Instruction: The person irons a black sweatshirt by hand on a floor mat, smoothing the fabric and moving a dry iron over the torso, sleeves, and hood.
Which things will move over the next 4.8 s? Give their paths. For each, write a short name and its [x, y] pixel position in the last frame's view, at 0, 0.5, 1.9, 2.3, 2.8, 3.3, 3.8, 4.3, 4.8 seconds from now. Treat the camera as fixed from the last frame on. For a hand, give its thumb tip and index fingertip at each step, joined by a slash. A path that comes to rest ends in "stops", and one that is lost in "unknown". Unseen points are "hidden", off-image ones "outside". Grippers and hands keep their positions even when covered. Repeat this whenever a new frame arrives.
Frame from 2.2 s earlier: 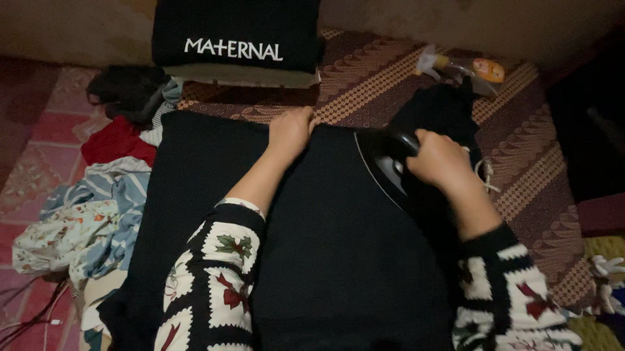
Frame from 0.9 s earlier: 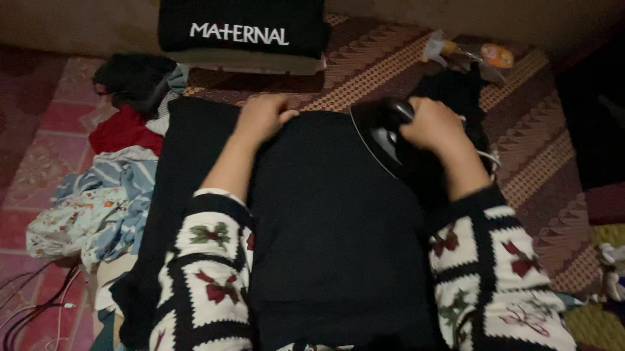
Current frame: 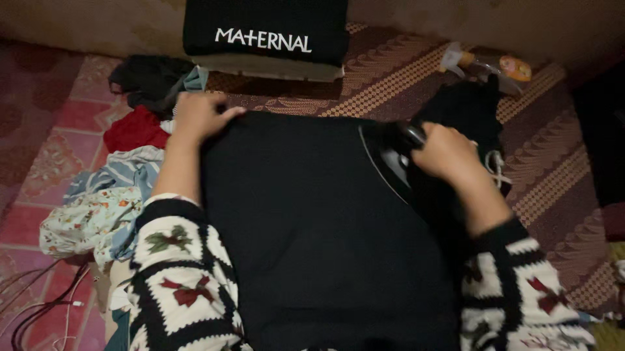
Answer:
black clothes iron: [402, 164] [384, 137] [363, 188] [338, 191] [394, 202] [242, 188] [269, 214] [218, 200] [239, 154]
black shirt with Adidas print: [327, 224] [319, 224] [329, 225] [321, 222] [325, 231] [299, 235] [297, 244] [294, 241] [286, 234]
left hand: [243, 112]/[227, 107] [202, 105]/[187, 103] [194, 128]/[178, 142] [185, 131]/[170, 141] [179, 138]/[168, 153] [165, 174]/[159, 191] [162, 195]/[156, 206] [163, 212]/[157, 224] [152, 225]/[146, 234]
right hand: [416, 155]/[420, 139] [398, 126]/[400, 113] [376, 186]/[377, 166] [345, 179]/[345, 165] [409, 196]/[411, 181] [251, 180]/[249, 166] [282, 202]/[279, 188] [228, 195]/[226, 183] [243, 146]/[241, 132]

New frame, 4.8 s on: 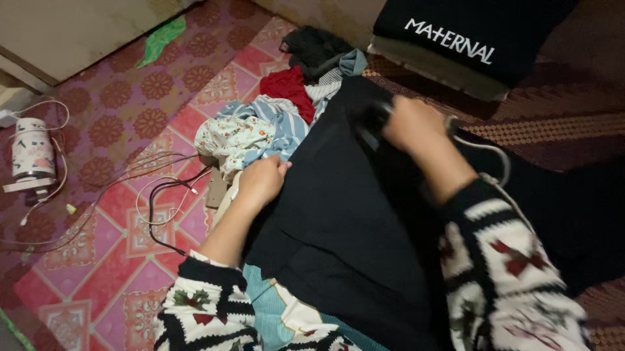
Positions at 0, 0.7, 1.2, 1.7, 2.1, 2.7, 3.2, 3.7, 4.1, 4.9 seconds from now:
black clothes iron: [387, 133] [430, 154] [490, 180] [430, 131] [543, 191] [401, 99] [386, 134] [391, 147] [384, 157] [470, 216]
black shirt with Adidas print: [391, 224] [402, 221] [417, 231] [412, 232] [425, 241] [410, 232] [412, 236] [416, 235] [411, 238] [416, 236]
left hand: [288, 162]/[279, 167] [352, 82]/[334, 88] [351, 70]/[351, 77] [343, 70]/[345, 70] [347, 68]/[348, 71] [345, 62]/[340, 71] [331, 60]/[329, 71] [341, 76]/[338, 94] [339, 71]/[332, 81] [358, 71]/[346, 73]
right hand: [395, 127]/[399, 113] [448, 148]/[454, 133] [513, 187]/[516, 171] [453, 127]/[451, 112] [571, 190]/[573, 167] [416, 90]/[422, 74] [397, 134]/[408, 118] [409, 150]/[417, 135] [402, 157]/[410, 143] [491, 214]/[509, 197]

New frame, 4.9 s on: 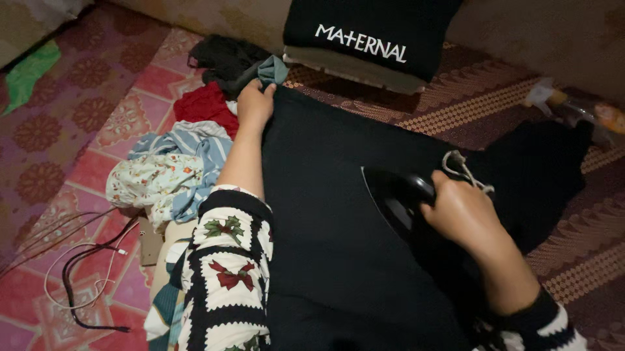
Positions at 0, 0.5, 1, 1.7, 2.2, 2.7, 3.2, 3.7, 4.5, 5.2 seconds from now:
black clothes iron: [406, 209] [335, 124] [450, 229] [439, 220] [401, 133] [351, 203] [324, 192] [366, 136] [464, 159] [427, 142]
black shirt with Adidas print: [366, 234] [357, 223] [370, 235] [375, 236] [365, 232] [380, 245] [376, 242] [360, 239] [366, 235] [360, 229]
left hand: [274, 85]/[262, 88] [265, 81]/[259, 79] [269, 82]/[256, 77] [267, 87]/[258, 76] [268, 87]/[259, 77] [266, 83]/[262, 78] [266, 85]/[267, 81] [265, 86]/[265, 82] [274, 87]/[262, 82] [269, 88]/[259, 96]
right hand: [423, 203]/[433, 184] [345, 108]/[348, 95] [469, 226]/[486, 209] [464, 223]/[473, 207] [414, 123]/[422, 108] [369, 194]/[372, 179] [343, 182]/[343, 165] [375, 122]/[380, 109] [484, 152]/[493, 138] [445, 131]/[454, 119]

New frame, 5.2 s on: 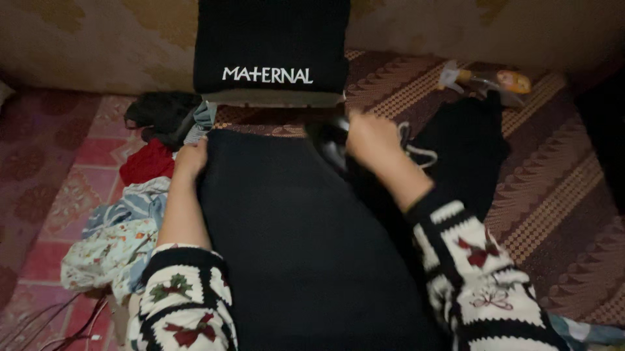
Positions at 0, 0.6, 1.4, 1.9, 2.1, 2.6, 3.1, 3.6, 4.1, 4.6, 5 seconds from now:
black clothes iron: [344, 152] [431, 186] [600, 151] outside outside [604, 145] [598, 150] [584, 155] stops
black shirt with Adidas print: [327, 244] [325, 250] [343, 243] [328, 252] [327, 257] [343, 266] [348, 263] [306, 232] [354, 125] [351, 10] [353, 79]
left hand: [204, 137]/[199, 146] [193, 139]/[190, 149] [318, 141]/[305, 121] [206, 186]/[189, 177] [204, 202]/[187, 194] [332, 190]/[324, 160] [302, 187]/[279, 174] outside outside [165, 17]/outside [187, 34]/outside
right hand: [354, 139]/[359, 127] [445, 170]/[458, 156] [603, 169]/outside outside outside [579, 150]/[624, 168] [569, 169]/[623, 171] [503, 257]/[499, 256] [362, 153]/[384, 87] outside outside

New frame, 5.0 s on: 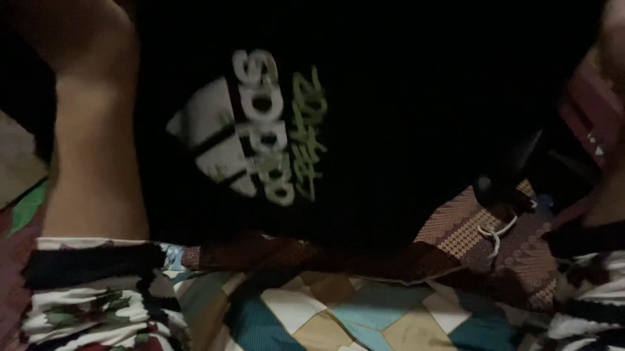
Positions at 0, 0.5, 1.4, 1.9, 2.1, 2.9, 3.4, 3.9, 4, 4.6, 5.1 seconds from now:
black shirt with Adidas print: [342, 122] [347, 102] [351, 249] [351, 236] [342, 257] [339, 306] [338, 297] [319, 267] [319, 264] [325, 257] [329, 255]
left hand: [181, 88]/[151, 53] [139, 73]/[108, 41] [147, 306]/[144, 297] [202, 306]/[193, 305] [115, 325]/[126, 319] [199, 190]/[192, 198] [226, 177]/[206, 170] [151, 150]/[136, 148] [157, 151]/[141, 147] [239, 164]/[246, 156] [231, 154]/[235, 151]
right hand: [513, 38]/[511, 33] [543, 48]/[543, 41] [603, 291]/[619, 306] [545, 302]/[574, 293] [593, 326]/[613, 312] [491, 183]/[501, 198] [487, 172]/[490, 177] [500, 152]/[505, 151] [485, 145]/[494, 138] [462, 146]/[472, 148] [470, 142]/[475, 140]

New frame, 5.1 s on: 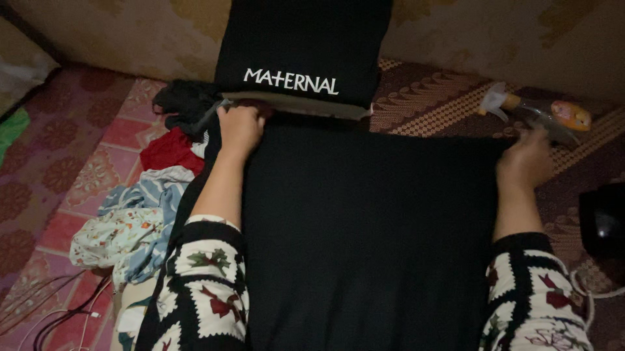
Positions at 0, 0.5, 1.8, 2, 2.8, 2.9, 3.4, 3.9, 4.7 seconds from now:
black clothes iron: [605, 219] [605, 219] [605, 219] [605, 219] outside outside [518, 277] [502, 187] [509, 177]
black shirt with Adidas print: [356, 234] [377, 242] [299, 221] [302, 210] [352, 244] [352, 244] [352, 244] [337, 238] [340, 237]
left hand: [263, 115]/[266, 112] [299, 135]/[297, 115] [471, 137]/[467, 131] [477, 138]/[473, 126] [364, 118]/[356, 103] [290, 127]/[281, 116] [330, 162]/[328, 147] [409, 142]/[403, 134] [411, 136]/[399, 133]
right hand: [524, 135]/[529, 133] [538, 171]/[546, 165] [490, 310]/[510, 322] [510, 310]/[523, 319] [595, 203]/outside [605, 199]/outside [513, 243]/[513, 206] [508, 155]/[513, 132] [517, 151]/[522, 127]

